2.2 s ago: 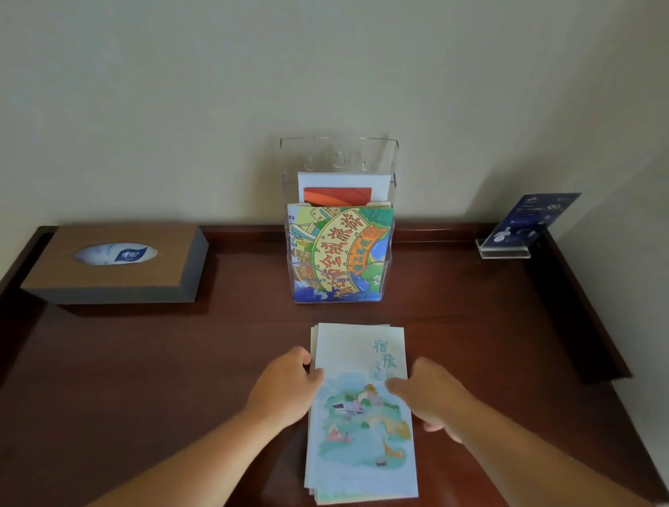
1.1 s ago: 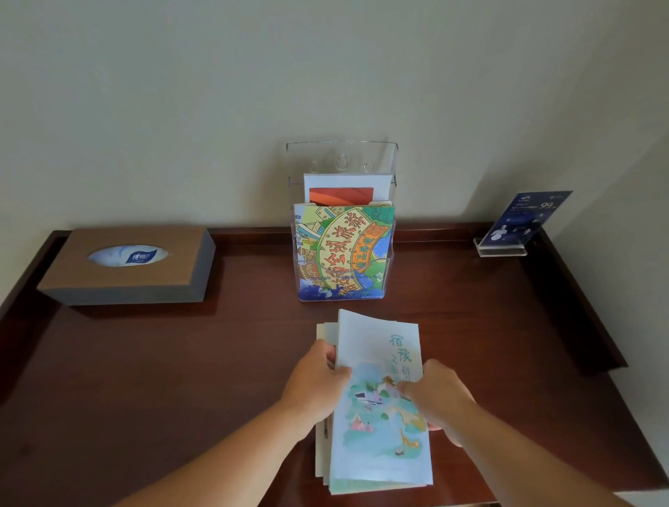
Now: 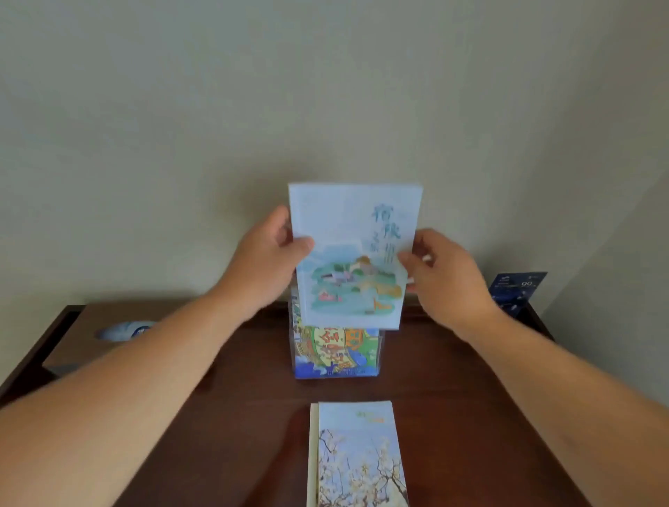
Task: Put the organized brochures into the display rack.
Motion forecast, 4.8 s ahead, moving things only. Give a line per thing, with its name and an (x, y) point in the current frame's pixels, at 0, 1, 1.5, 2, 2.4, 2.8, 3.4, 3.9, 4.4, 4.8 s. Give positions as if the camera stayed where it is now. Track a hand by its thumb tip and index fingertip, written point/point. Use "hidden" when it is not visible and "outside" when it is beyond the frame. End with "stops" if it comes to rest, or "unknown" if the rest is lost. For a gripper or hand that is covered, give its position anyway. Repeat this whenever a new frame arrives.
pale blue brochure with watercolor landscape: (353, 258) (338, 247) (339, 246) (337, 227) stops
brochure with white blossom photo: (361, 468) (361, 468) (361, 468) (361, 468) (363, 492) (360, 488) (369, 477) (364, 434) (356, 375) (344, 208)
left hand: (311, 244)/(317, 228) (302, 232)/(303, 229) (301, 225)/(299, 227) (282, 341)/(281, 337) (313, 466)/(307, 452) unknown
right hand: (401, 253)/(398, 253) (376, 240)/(374, 234) (374, 239)/(377, 226) (406, 353)/(405, 345) (395, 477)/(405, 474) outside (407, 490)/(412, 490) (402, 453)/(396, 446) (398, 374)/(393, 370) (394, 200)/(392, 202)

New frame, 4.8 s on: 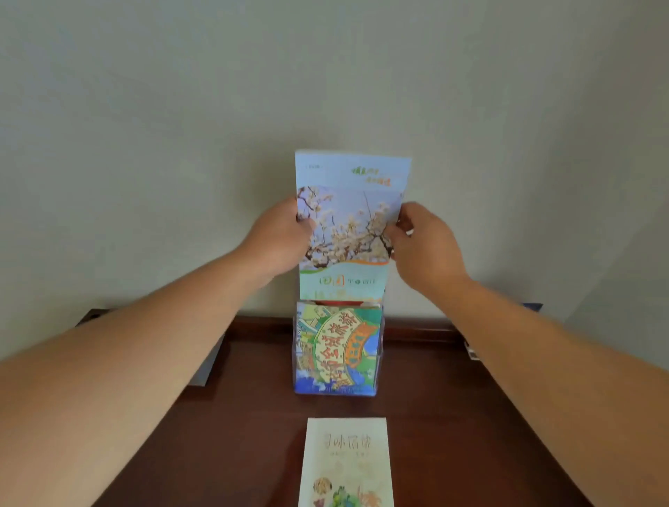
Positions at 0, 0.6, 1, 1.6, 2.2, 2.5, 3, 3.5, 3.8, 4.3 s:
brochure with white blossom photo: (348, 228) (346, 221) (343, 253) (343, 266) stops
cream brochure with food illustration: (347, 481) (347, 481) (347, 481) (347, 481) (347, 481) (347, 481) (347, 481) (358, 495) (351, 451) (346, 254)
left hand: (309, 215)/(317, 223) (310, 213)/(306, 221) (311, 253)/(317, 258) (314, 269)/(318, 274) (321, 269)/(322, 278) (312, 263)/(305, 277) (293, 404)/(287, 414) (308, 489)/(315, 500) (325, 445)/(334, 439) (311, 245)/(314, 248)
right hand: (392, 223)/(391, 225) (378, 218)/(375, 220) (372, 248)/(371, 251) (375, 269)/(373, 265) (380, 268)/(378, 269) (381, 267)/(385, 264) (396, 425)/(400, 424) (373, 496)/(390, 493) (389, 466)/(386, 470) (398, 258)/(396, 262)

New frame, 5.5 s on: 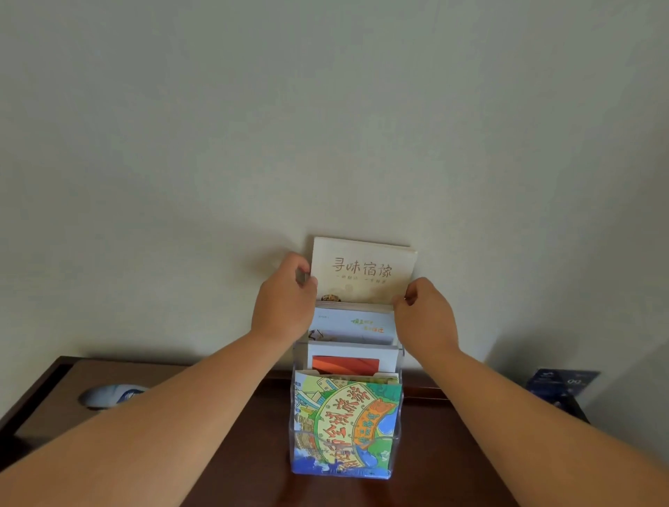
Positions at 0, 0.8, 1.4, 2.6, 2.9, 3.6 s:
cream brochure with food illustration: (361, 282) (355, 296) (355, 295) (352, 290) stops
left hand: (309, 274)/(309, 272) (313, 283)/(311, 312) (313, 289)/(308, 307) (321, 316)/(327, 314) (322, 319)/(327, 331) (290, 377)/(312, 397)
right hand: (402, 294)/(402, 296) (384, 296)/(392, 311) (398, 299)/(398, 308) (382, 328)/(382, 320) (379, 331)/(383, 317) (398, 417)/(378, 433)

